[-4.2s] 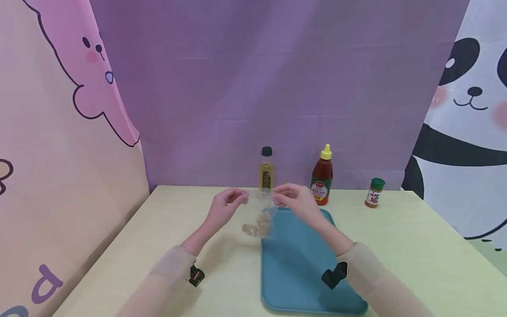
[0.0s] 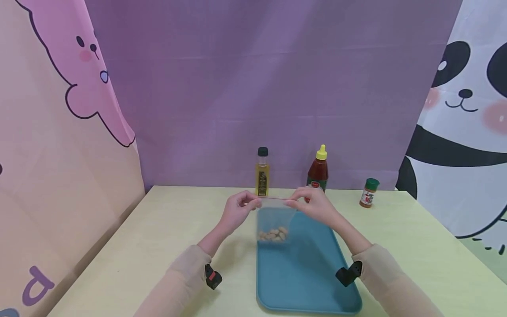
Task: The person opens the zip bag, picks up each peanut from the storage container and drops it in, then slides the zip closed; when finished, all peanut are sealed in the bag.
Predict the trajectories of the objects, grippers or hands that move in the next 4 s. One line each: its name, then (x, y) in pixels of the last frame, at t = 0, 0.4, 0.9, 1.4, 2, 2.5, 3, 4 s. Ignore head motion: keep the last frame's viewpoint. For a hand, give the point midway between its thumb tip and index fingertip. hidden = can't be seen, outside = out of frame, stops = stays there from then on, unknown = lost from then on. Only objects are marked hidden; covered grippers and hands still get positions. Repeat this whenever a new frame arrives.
clear zip bag with peanuts: (274, 221) (273, 220) (271, 219) (264, 214) (263, 212) (263, 213) (262, 213) (266, 218)
left hand: (270, 199) (268, 200) (268, 199) (263, 194) (261, 192) (260, 193) (260, 192) (267, 196)
right hand: (294, 202) (297, 202) (297, 202) (293, 199) (291, 196) (289, 197) (287, 197) (273, 198)

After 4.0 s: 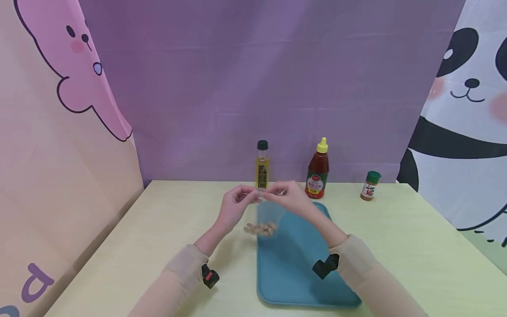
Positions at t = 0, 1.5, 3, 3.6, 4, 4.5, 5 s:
right hand: (273, 194) (273, 195) (272, 196) (280, 197) (284, 199) (291, 199) (289, 194)

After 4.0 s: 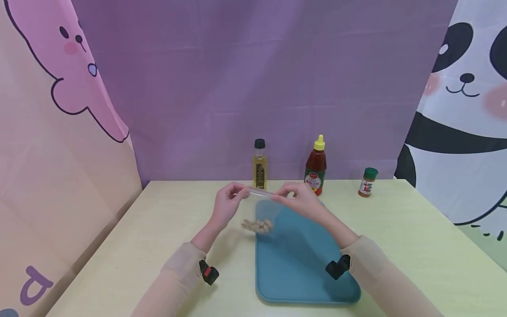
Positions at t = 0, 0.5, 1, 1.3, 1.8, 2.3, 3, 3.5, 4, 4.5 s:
left hand: (259, 189) (258, 189) (259, 188) (257, 185) (281, 197) (273, 189) stops
right hand: (281, 197) (288, 197) (287, 192) (285, 189) (278, 184) (282, 185) (276, 190) (274, 191) stops

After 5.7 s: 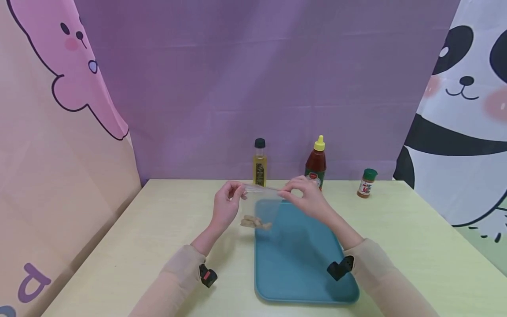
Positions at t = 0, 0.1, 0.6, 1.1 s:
clear zip bag with peanuts: (259, 208) (259, 208) (254, 202) (227, 227)
left hand: (255, 186) (255, 186) (247, 184) (224, 201)
right hand: (288, 193) (288, 192) (280, 184) (254, 202)

